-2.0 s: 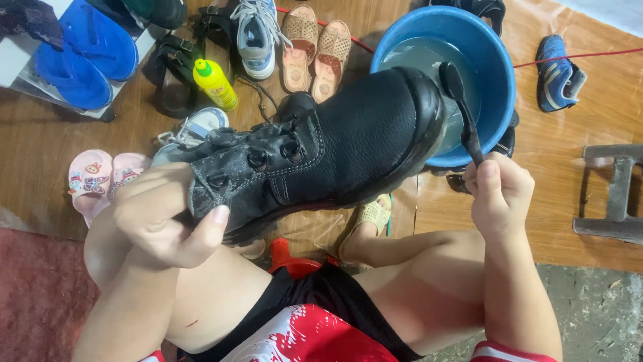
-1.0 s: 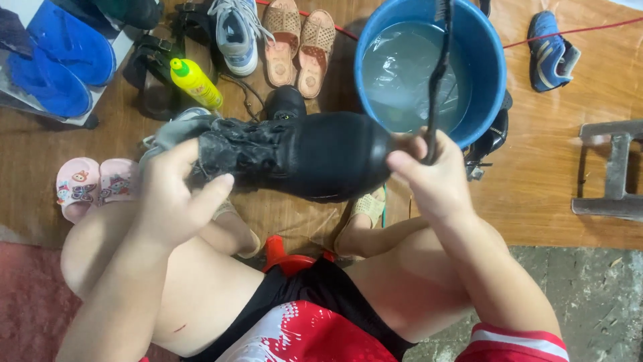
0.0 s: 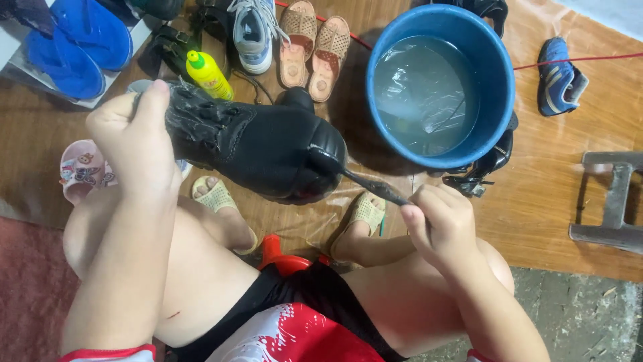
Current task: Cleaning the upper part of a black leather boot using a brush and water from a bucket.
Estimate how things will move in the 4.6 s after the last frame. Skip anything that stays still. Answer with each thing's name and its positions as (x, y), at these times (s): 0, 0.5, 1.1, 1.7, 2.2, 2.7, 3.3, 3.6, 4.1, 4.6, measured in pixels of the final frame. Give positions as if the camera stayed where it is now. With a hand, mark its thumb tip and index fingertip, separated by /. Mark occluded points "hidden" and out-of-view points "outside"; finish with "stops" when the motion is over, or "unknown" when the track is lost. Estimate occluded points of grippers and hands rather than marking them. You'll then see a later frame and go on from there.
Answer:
black leather boot: (249, 144) (251, 140) (249, 151) (245, 148) (241, 149) (223, 149) (214, 147) (205, 143) (207, 156) (204, 163)
black long-handled brush: (364, 181) (345, 209) (371, 163) (334, 231) (340, 233) (343, 179) (318, 233) (331, 213) (346, 194) (322, 236)
left hand: (163, 86)/(147, 134) (162, 88)/(147, 130) (150, 85)/(138, 132) (141, 83)/(148, 110) (143, 90)/(139, 119) (128, 93)/(103, 147) (125, 92)/(105, 154) (109, 91)/(92, 152) (86, 89)/(73, 147) (65, 91)/(76, 128)
right hand: (408, 208)/(418, 219) (391, 229)/(409, 225) (410, 192)/(424, 221) (383, 241)/(394, 235) (393, 243)/(401, 239) (388, 202)/(400, 234) (370, 235)/(389, 253) (380, 220)/(400, 241) (386, 210)/(399, 239) (363, 234)/(379, 245)

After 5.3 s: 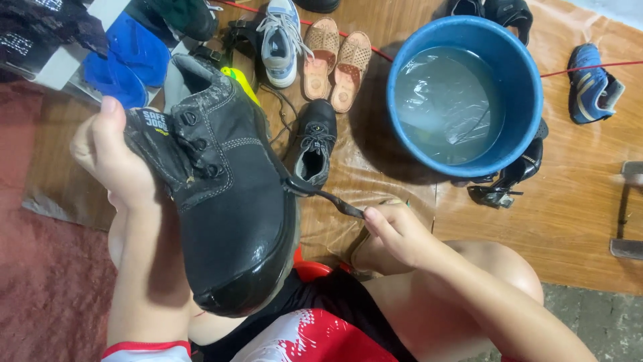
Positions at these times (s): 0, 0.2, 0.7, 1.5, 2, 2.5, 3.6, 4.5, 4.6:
black leather boot: (223, 181) (226, 182) (274, 182) (293, 206) (324, 182) (336, 145) (255, 149) (255, 130) (263, 140)
black long-handled brush: (327, 196) (329, 184) (336, 122) (300, 116) (267, 161) (369, 218) (351, 197) (358, 249) (371, 216)
left hand: (109, 109)/(118, 151) (110, 112)/(118, 151) (192, 120)/(208, 144) (289, 128)/(280, 164) (328, 172)/(315, 159) (333, 163)/(310, 157) (213, 129)/(209, 173) (230, 151)/(211, 182) (237, 162)/(217, 183)
right hand: (369, 210)/(384, 238) (369, 201)/(383, 229) (347, 164)/(336, 178) (322, 180)/(362, 158) (313, 178)/(332, 168) (432, 205)/(404, 164) (392, 208)/(410, 202) (397, 251)/(418, 232) (409, 226)/(430, 218)

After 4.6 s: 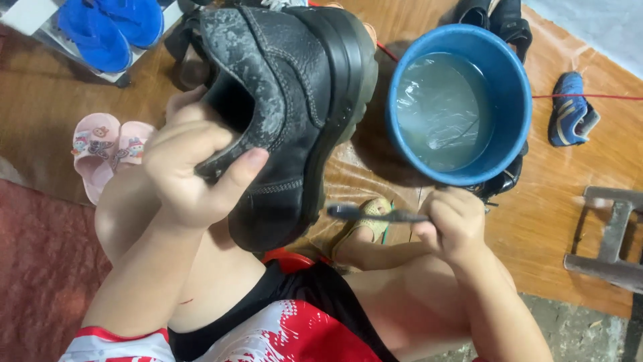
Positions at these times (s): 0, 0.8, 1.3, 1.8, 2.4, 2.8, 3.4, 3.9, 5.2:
black leather boot: (286, 126) (313, 162) (317, 170) (315, 165) (324, 174) (333, 179) (364, 177) (365, 175) (320, 158)
black long-handled brush: (377, 216) (405, 176) (399, 202) (404, 180) (416, 187) (418, 160) (483, 91) (390, 81) (411, 108)
left hand: (258, 147)/(230, 166) (280, 191)/(251, 196) (290, 195)/(261, 196) (283, 197)/(253, 198) (298, 208)/(272, 205) (304, 227)/(273, 219) (341, 219)/(324, 203) (334, 196)/(330, 187) (320, 143)/(308, 148)
right hand: (417, 230)/(433, 223) (442, 199)/(457, 213) (450, 211)/(452, 211) (450, 196)/(466, 204) (462, 198)/(472, 211) (465, 183)/(473, 203) (439, 156)/(460, 151) (385, 172)/(384, 130) (450, 156)/(433, 172)

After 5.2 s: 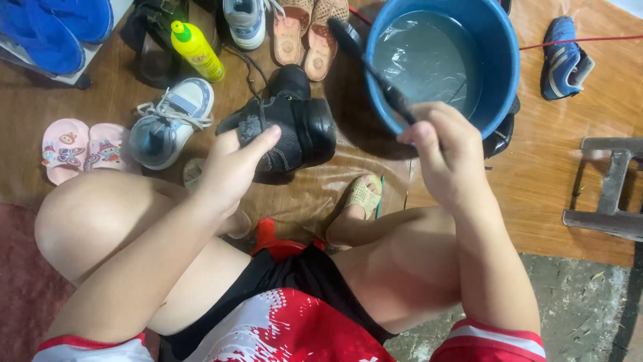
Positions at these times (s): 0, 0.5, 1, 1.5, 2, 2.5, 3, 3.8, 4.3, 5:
black leather boot: (286, 139) (271, 155) (265, 154) (257, 152) (254, 145) (249, 149) (247, 144) (249, 146) (240, 182) (221, 186)
black long-handled brush: (374, 72) (329, 186) (327, 181) (336, 147) (323, 194) (332, 171) (314, 216) (301, 239) (309, 254) (338, 137)
left hand: (281, 123)/(274, 129) (253, 112)/(256, 148) (247, 118)/(248, 151) (238, 133)/(228, 160) (235, 141)/(226, 172) (228, 140)/(216, 176) (227, 133)/(216, 171) (226, 127)/(215, 168) (161, 222)/(177, 223) (139, 256)/(153, 243)
right hand: (419, 121)/(405, 141) (368, 183)/(383, 190) (370, 185)/(376, 191) (375, 157)/(374, 189) (368, 194)/(368, 220) (378, 183)/(375, 208) (361, 216)/(365, 218) (348, 236)/(356, 232) (367, 238)/(375, 243) (372, 151)/(388, 184)

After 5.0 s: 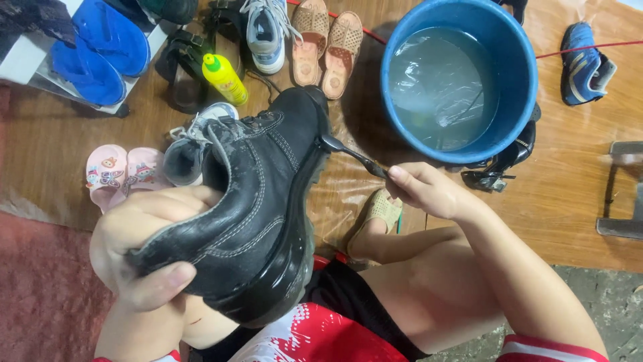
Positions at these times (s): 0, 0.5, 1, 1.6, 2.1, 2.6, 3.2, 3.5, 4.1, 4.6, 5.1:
black leather boot: (256, 206) (277, 204) (275, 160) (270, 163) (281, 167) (275, 166) (248, 142) (241, 137) (262, 147) (269, 136) (283, 137)
black long-handled brush: (357, 156) (353, 194) (326, 202) (327, 206) (332, 175) (326, 169) (326, 179) (333, 190) (332, 174) (333, 176) (325, 175)
left hand: (189, 270)/(198, 259) (243, 195)/(245, 222) (247, 139)/(251, 188) (248, 129)/(250, 162) (243, 134)/(252, 152) (226, 141)/(263, 180) (183, 117)/(212, 123) (184, 114)/(210, 125) (195, 109)/(227, 110) (210, 102)/(235, 100) (225, 104)/(245, 108)
right hand: (390, 168)/(408, 199) (392, 203)/(391, 230) (372, 209)/(378, 212) (372, 206)/(380, 207) (375, 193)/(383, 198) (364, 194)/(364, 216) (363, 197)/(367, 204) (373, 203)/(374, 213) (366, 190)/(365, 207) (376, 195)/(378, 199) (364, 188)/(362, 184)

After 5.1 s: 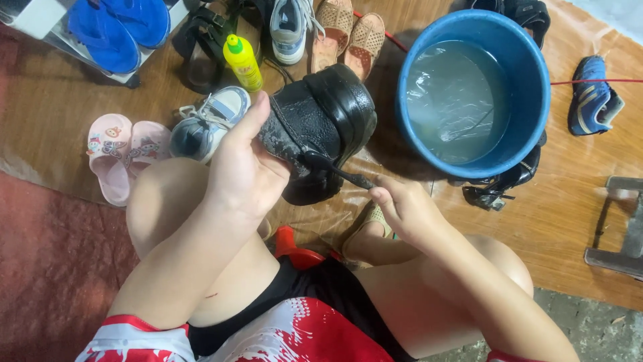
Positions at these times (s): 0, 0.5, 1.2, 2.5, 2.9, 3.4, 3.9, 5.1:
black leather boot: (313, 129) (301, 119) (338, 145) (362, 152) (342, 138) (332, 154) (297, 125) (296, 130)
black long-handled brush: (340, 172) (331, 195) (481, 120) (392, 97) (464, 109) (382, 171) (358, 196) (355, 194)
left hand: (264, 87)/(278, 94) (237, 78)/(264, 78) (285, 106)/(330, 118) (368, 205)/(359, 184) (334, 162)/(328, 165) (309, 161)/(312, 175) (275, 135)/(269, 160) (279, 138)/(276, 164)
right hand: (378, 190)/(374, 186) (367, 195)/(378, 202) (368, 184)/(414, 193) (369, 157)/(393, 166) (488, 177)/(436, 182) (428, 190)/(423, 203) (405, 199)/(411, 205) (400, 197)/(412, 201)

